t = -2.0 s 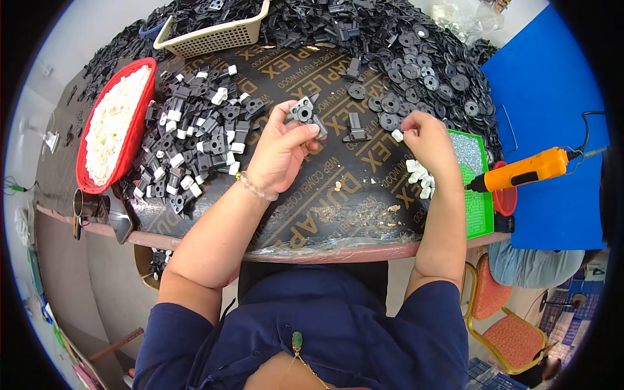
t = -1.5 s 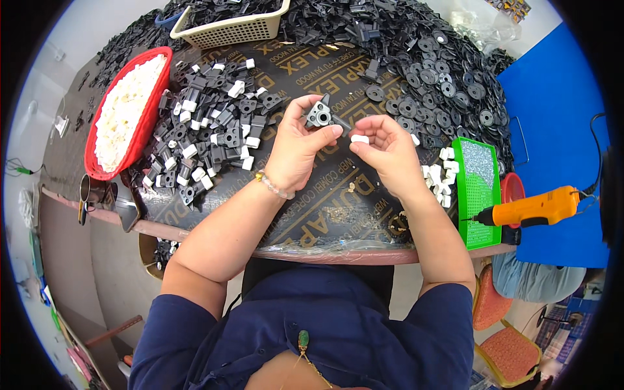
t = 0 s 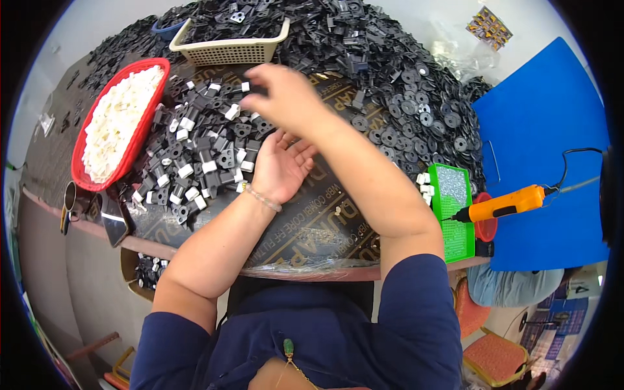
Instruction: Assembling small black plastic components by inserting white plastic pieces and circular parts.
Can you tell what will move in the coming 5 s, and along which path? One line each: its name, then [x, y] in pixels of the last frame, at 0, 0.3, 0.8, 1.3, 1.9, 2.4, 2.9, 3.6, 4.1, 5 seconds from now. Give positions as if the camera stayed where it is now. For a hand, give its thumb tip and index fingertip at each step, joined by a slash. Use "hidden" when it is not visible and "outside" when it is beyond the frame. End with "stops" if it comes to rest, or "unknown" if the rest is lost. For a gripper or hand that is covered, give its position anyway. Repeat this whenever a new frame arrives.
black plastic bracket: [358, 100] [358, 100] [357, 106] [335, 150] [343, 167] [346, 167] [353, 169] [333, 138] [322, 145] [220, 118]
small white plastic cap: [395, 168] [395, 168] [395, 168] [395, 168] [395, 168] [395, 168] [394, 167] [393, 166] [344, 160] [218, 138]
left hand: [278, 127]/[302, 128] [294, 133]/[313, 134] [288, 133]/[304, 133] [335, 164]/[330, 120] [334, 158]/[345, 144] [338, 165]/[349, 154] [346, 180]/[348, 169] [325, 152]/[328, 149] [329, 154]/[317, 136] [299, 134]/[323, 142]
right hand: [253, 103]/[258, 73] [401, 124]/[412, 116] [367, 119]/[355, 98] [345, 164]/[333, 138] [332, 190]/[344, 143] [335, 193]/[348, 146] [355, 167]/[352, 152] [394, 162]/[399, 153] [347, 164]/[346, 150] [220, 145]/[229, 91]

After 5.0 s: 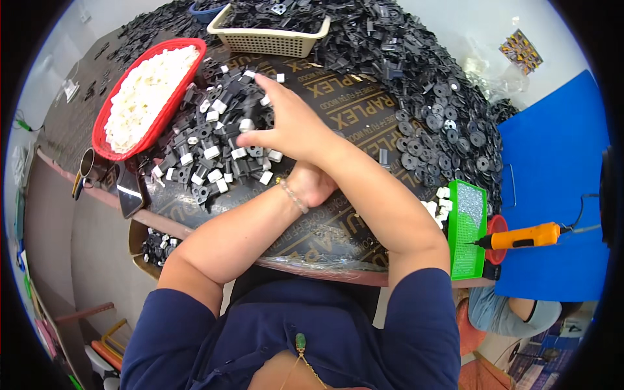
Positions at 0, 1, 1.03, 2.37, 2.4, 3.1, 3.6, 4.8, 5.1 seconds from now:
black plastic bracket: [383, 159] [332, 147] [332, 147] [343, 140] [345, 141] [355, 147] [365, 148] [342, 136] [340, 134]
black plastic disc: hidden hidden hidden [442, 128] [439, 124] [372, 137] [373, 143] hidden hidden
small white plastic cap: hidden hidden hidden hidden hidden hidden hidden [394, 165] [364, 154]
left hand: [327, 131]/[349, 142] [319, 126]/[326, 124] [321, 127]/[328, 127] [339, 138]/[341, 128] [341, 139]/[343, 128] [345, 143]/[349, 133] [360, 157]/[366, 139] [352, 148]/[344, 126] [353, 149]/[341, 123]
right hand: [248, 132]/[261, 81] [402, 97]/[404, 92] [408, 97]/[411, 92] [444, 128]/[439, 119] [440, 127]/[435, 116] [373, 153]/[374, 126] [372, 150]/[374, 128] [397, 171]/[394, 156] [366, 159]/[365, 147]

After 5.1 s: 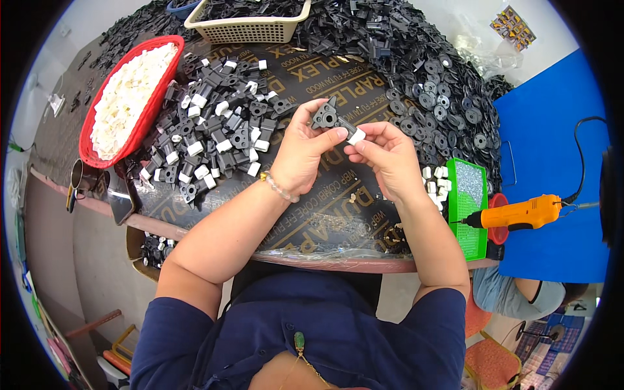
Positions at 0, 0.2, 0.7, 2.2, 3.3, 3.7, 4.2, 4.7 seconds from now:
black plastic bracket: [331, 117] [330, 119] [321, 90] hidden hidden hidden hidden hidden
small white plastic cap: [357, 136] [356, 137] [321, 111] hidden hidden hidden hidden hidden
black plastic bracket: hidden hidden hidden hidden hidden [420, 58] [343, 121] [347, 143]
black plastic disc: hidden hidden hidden [466, 114] [463, 100] [447, 108] [416, 124] [368, 148]
left hand: [345, 133]/[331, 105] [345, 132]/[330, 102] [326, 120]/[351, 128] [316, 124]/[332, 127] [314, 124]/[331, 125] [316, 123]/[330, 125] [335, 123]/[335, 115] [342, 139]/[349, 121]
right hand: [360, 141]/[358, 129] [356, 144]/[356, 129] [312, 119]/[318, 68] [463, 120]/[469, 116] [469, 92]/[464, 88] [407, 58]/[421, 52] [349, 105]/[353, 111] [355, 158]/[349, 141]

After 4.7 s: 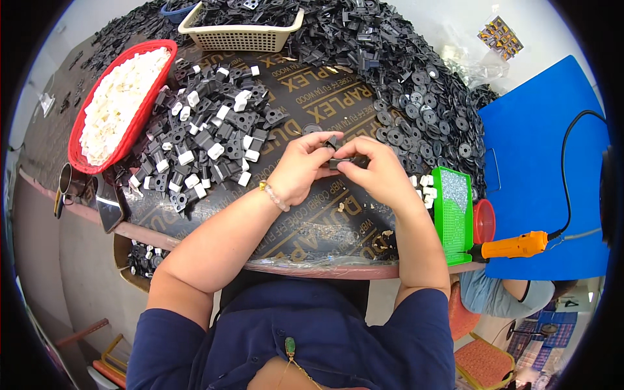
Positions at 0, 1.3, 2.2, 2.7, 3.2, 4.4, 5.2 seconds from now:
black plastic bracket: [336, 154] [350, 143] [326, 129] [320, 135] [325, 134] hidden hidden
small white plastic cap: hidden hidden hidden [351, 144] [344, 156] hidden hidden
black plastic bracket: hidden hidden hidden hidden hidden [378, 89] [332, 144]
left hand: [331, 150]/[338, 132] [347, 160]/[353, 145] [328, 146]/[325, 126] [331, 145]/[323, 121] [335, 151]/[329, 118] [318, 133]/[319, 123] [332, 145]/[334, 132]
right hand: [344, 168]/[338, 152] [354, 153]/[355, 133] [409, 174]/[415, 168] [351, 150]/[351, 136] [341, 162]/[346, 130] [377, 102]/[380, 95] [414, 153]/[414, 141]

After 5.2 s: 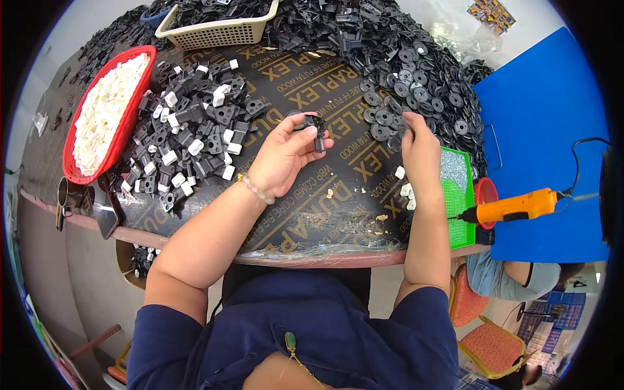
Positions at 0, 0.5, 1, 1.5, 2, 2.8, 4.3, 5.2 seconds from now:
black plastic bracket: [315, 130] [333, 143] [340, 139] [344, 150] [319, 116] [316, 130] hidden hidden
black plastic disc: [401, 125] [353, 140] [351, 140] [353, 151] hidden hidden hidden hidden
small white plastic cap: hidden hidden hidden hidden [400, 171] [341, 151] hidden hidden
left hand: [314, 130]/[317, 117] [322, 137]/[327, 127] [335, 150]/[342, 137] [337, 164]/[336, 153] [317, 135]/[319, 125] [330, 146]/[314, 116] [284, 117]/[307, 126] [297, 131]/[313, 122]
right hand: [406, 133]/[404, 120] [348, 154]/[354, 127] [348, 153]/[353, 127] [354, 154]/[352, 147] [400, 173]/[406, 157] [342, 155]/[344, 143] [383, 76]/[388, 71] [421, 64]/[425, 64]

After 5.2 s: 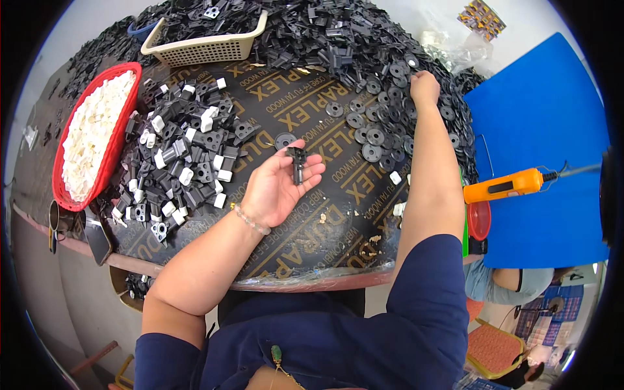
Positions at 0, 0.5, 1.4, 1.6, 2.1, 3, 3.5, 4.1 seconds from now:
black plastic bracket: [297, 163] [304, 158] [287, 135] [279, 133] [292, 136] [325, 158] [326, 156] [298, 150]
black plastic disc: hidden [411, 78] [337, 112] [293, 136] [302, 134] [332, 154] hidden hidden
small white plastic cap: [395, 177] [395, 177] hidden hidden hidden hidden [395, 181] [343, 171]
left hand: [289, 155]/[305, 144] [299, 154]/[309, 144] [278, 135]/[285, 123] [273, 132]/[279, 120] [284, 135]/[292, 124] [324, 175]/[324, 163] [326, 177]/[324, 172] [313, 164]/[297, 137]
right hand: [413, 76]/[417, 75] [411, 80]/[416, 72] [309, 112]/[318, 105] [295, 151]/[297, 131] [302, 162]/[295, 119] [336, 153]/[333, 144] [390, 167]/[400, 159] [339, 172]/[334, 157]

